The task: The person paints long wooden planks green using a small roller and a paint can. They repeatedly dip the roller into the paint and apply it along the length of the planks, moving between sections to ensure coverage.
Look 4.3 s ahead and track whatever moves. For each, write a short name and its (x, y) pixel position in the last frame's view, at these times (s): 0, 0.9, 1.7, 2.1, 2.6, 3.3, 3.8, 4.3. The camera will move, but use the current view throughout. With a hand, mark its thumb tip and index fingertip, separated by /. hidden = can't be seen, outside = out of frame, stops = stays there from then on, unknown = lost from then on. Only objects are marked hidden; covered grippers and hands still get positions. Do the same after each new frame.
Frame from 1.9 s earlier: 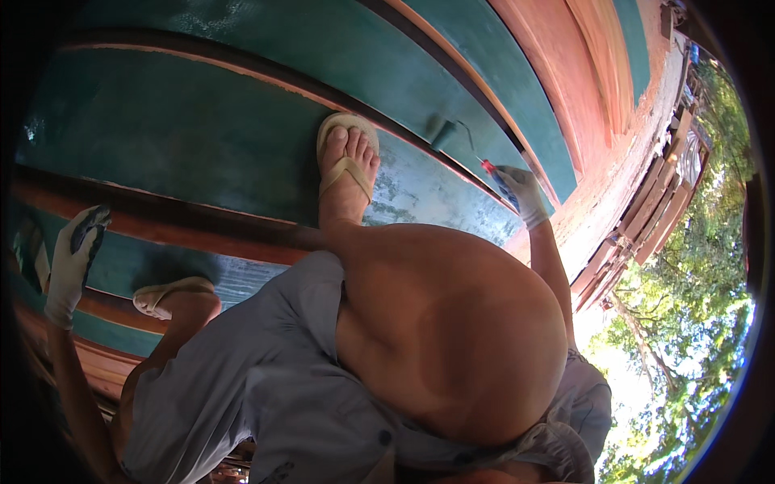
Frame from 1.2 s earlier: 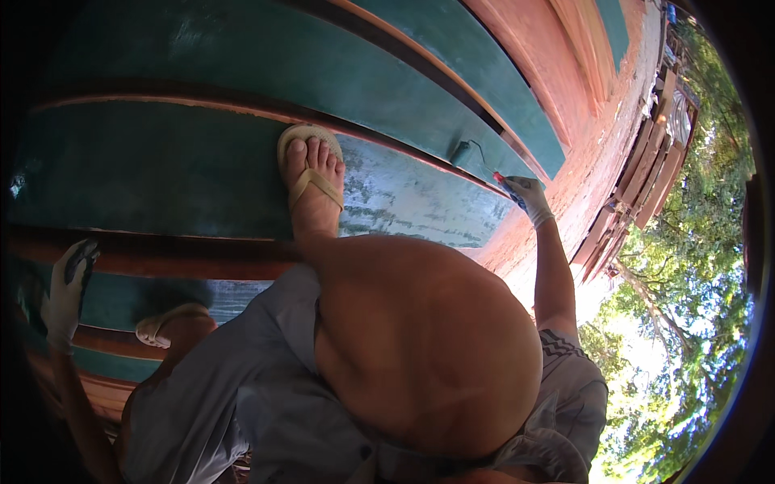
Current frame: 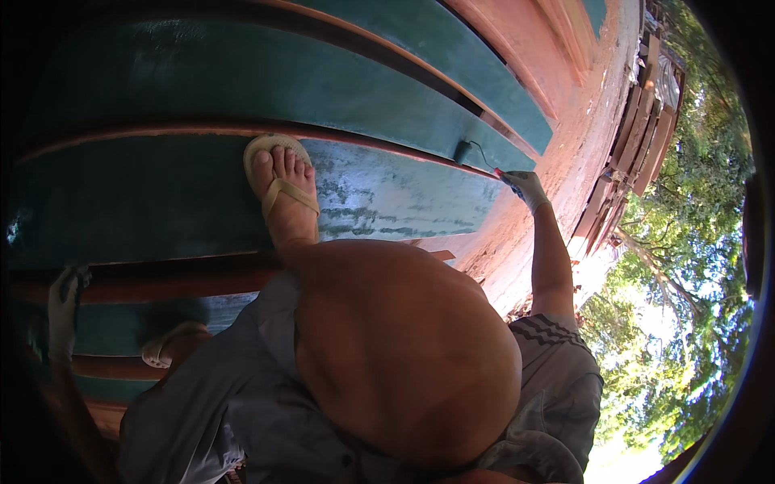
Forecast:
small paint roller with red handle: (489, 166) (329, 73) hidden hidden hidden (65, 142) (46, 215) (39, 167)
left hand: (73, 276)/(78, 264) (84, 290)/(88, 296) (175, 437)/(143, 421) (178, 431)/(149, 418) (179, 430)/(148, 416) (176, 426)/(144, 412) (172, 408)/(152, 393) (168, 397)/(148, 381)
right hand: (502, 174)/(501, 177) (356, 96)/(345, 101) unknown

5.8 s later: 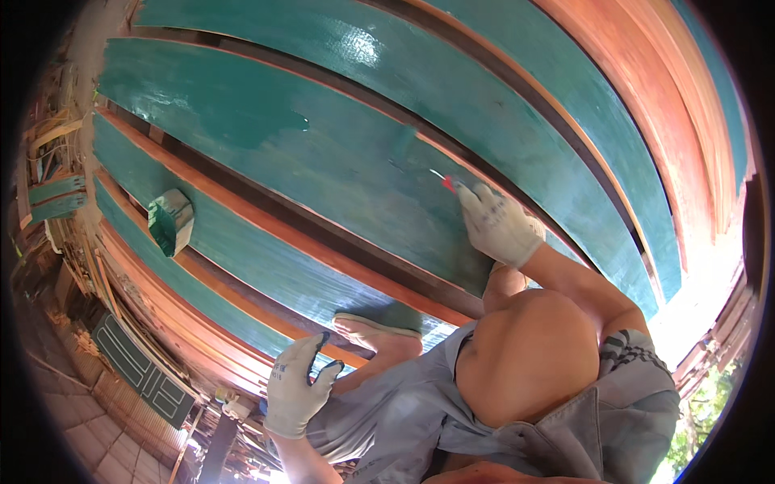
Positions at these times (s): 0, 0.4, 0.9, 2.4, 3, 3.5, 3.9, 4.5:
small paint roller with red handle: (435, 173) (438, 163) (514, 226) (460, 195) (498, 223) (508, 226) (492, 234) (514, 235)
left hand: (340, 364)/(321, 337) (349, 364)/(325, 334) (351, 367)/(340, 335) (361, 382)/(351, 368) (398, 421)/(392, 404) (404, 427)/(406, 410) (401, 427)/(402, 405) (367, 429)/(357, 404)
right hand: (466, 209)/(457, 182) (476, 204)/(469, 177) (544, 263)/(539, 238) (491, 227)/(491, 204) (516, 242)/(517, 233) (518, 241)/(522, 225) (504, 251)/(507, 237) (529, 257)/(530, 245)

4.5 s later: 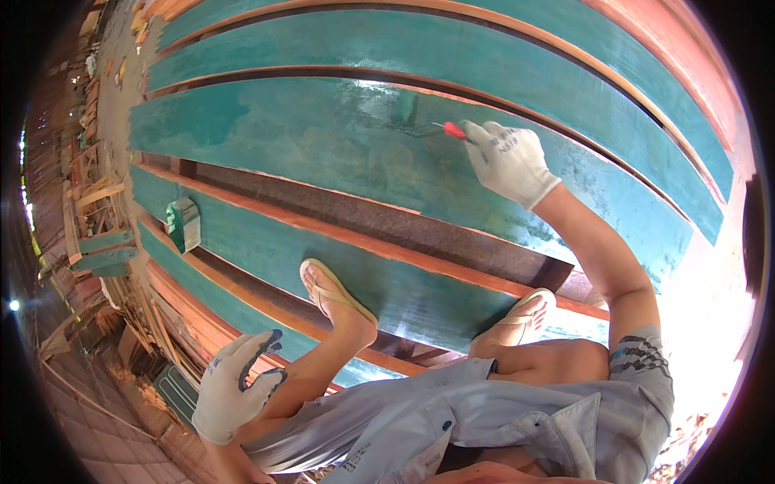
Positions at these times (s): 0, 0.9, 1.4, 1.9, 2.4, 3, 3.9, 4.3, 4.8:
small paint roller with red handle: (437, 125) (420, 103) (443, 112) (480, 121) (517, 137) (550, 159) (573, 158) (594, 170) (613, 183)
left hand: (279, 376)/(267, 336) (295, 380)/(280, 339) (304, 382)/(294, 339) (312, 386)/(302, 341) (315, 389)/(302, 344) (312, 386)/(297, 339) (322, 377)/(316, 326) (325, 379)/(318, 327) (339, 378)/(322, 322)
right hand: (473, 144)/(471, 133) (457, 116)/(456, 111) (483, 127)/(485, 121) (517, 140)/(515, 134) (549, 155)/(553, 157) (581, 180)/(578, 171) (601, 177)/(600, 169) (618, 190)/(615, 181) (635, 202)/(632, 196)

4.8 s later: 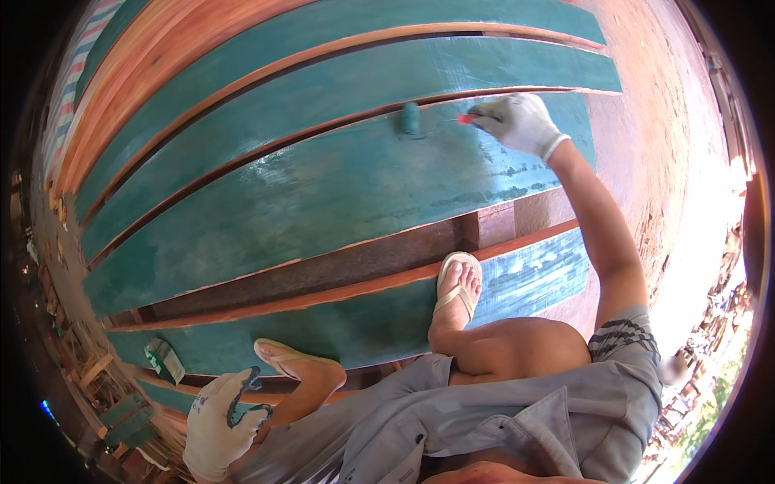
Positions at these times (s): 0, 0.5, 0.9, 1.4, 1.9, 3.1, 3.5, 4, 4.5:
small paint roller with red handle: (448, 121) (499, 121) (384, 129) (575, 100) (613, 133) (599, 105) outside outside outside
wide green-painted wooden plank: (291, 203) (291, 203) (291, 203) (291, 203) (378, 172) (375, 182) (352, 192) stops
left hand: (268, 411)/(245, 374) (259, 406)/(244, 373) (253, 398)/(239, 362) (237, 366)/(235, 341) (230, 320)/(233, 305) (347, 240)/(342, 219) (513, 262)/(506, 258) (499, 294)/(496, 289) (498, 295)/(495, 290)
right hand: (480, 119)/(479, 117) (526, 127)/(527, 123) (418, 141)/(422, 151) (553, 117)/(550, 123) (595, 132)/(590, 141) (590, 119)/(594, 125) outside outside outside

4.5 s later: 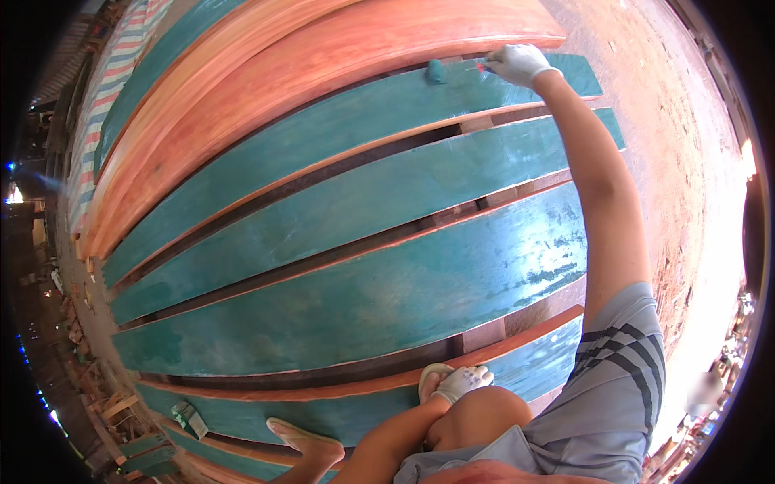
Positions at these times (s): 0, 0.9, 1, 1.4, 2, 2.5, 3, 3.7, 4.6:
small paint roller with red handle: (467, 69) (449, 78) (429, 80) (534, 91) (465, 204) (562, 154) (609, 124) (599, 119) (508, 217)
left hand: (485, 389)/(483, 383) (485, 389)/(485, 383) (485, 390)/(485, 383) (493, 388)/(490, 380) (422, 390)/(425, 380) (466, 390)/(465, 384) (464, 387)/(463, 381) (459, 387)/(457, 383) (469, 393)/(473, 383)
right hand: (486, 65)/(489, 65) (470, 75)/(472, 74) (451, 78)/(453, 75) (544, 97)/(551, 101) (473, 225)/(467, 229) (557, 154)/(549, 157) (609, 118)/(597, 121) (596, 115)/(585, 121) (512, 249)/(500, 237)

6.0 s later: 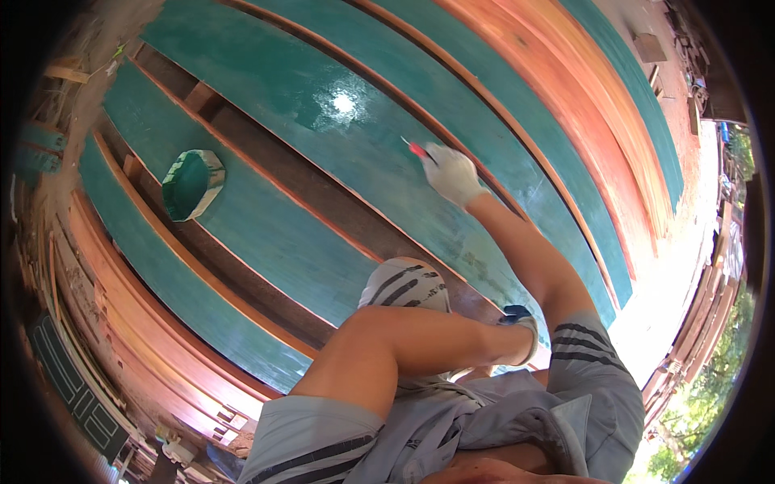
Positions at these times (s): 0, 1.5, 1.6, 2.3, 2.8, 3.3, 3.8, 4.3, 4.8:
small paint roller with red handle: (407, 143) (608, 328) (603, 329) (606, 317) (599, 305) (594, 293) (584, 284) (594, 312) (595, 329)
left hand: (497, 363)/(506, 350) (490, 299)/(489, 281) (494, 297)/(493, 279) (518, 274)/(508, 264) (518, 280)/(510, 270) (515, 284)/(509, 273) (517, 287)/(513, 276) (525, 284)/(517, 275) (527, 275)/(520, 266)
right hand: (426, 158)/(428, 156) (600, 331)/(596, 329) (599, 330)/(595, 328) (606, 311)/(602, 310) (599, 300)/(595, 301) (595, 289)/(590, 291) (584, 280)/(578, 284) (593, 305)/(587, 305) (594, 323)/(589, 322)

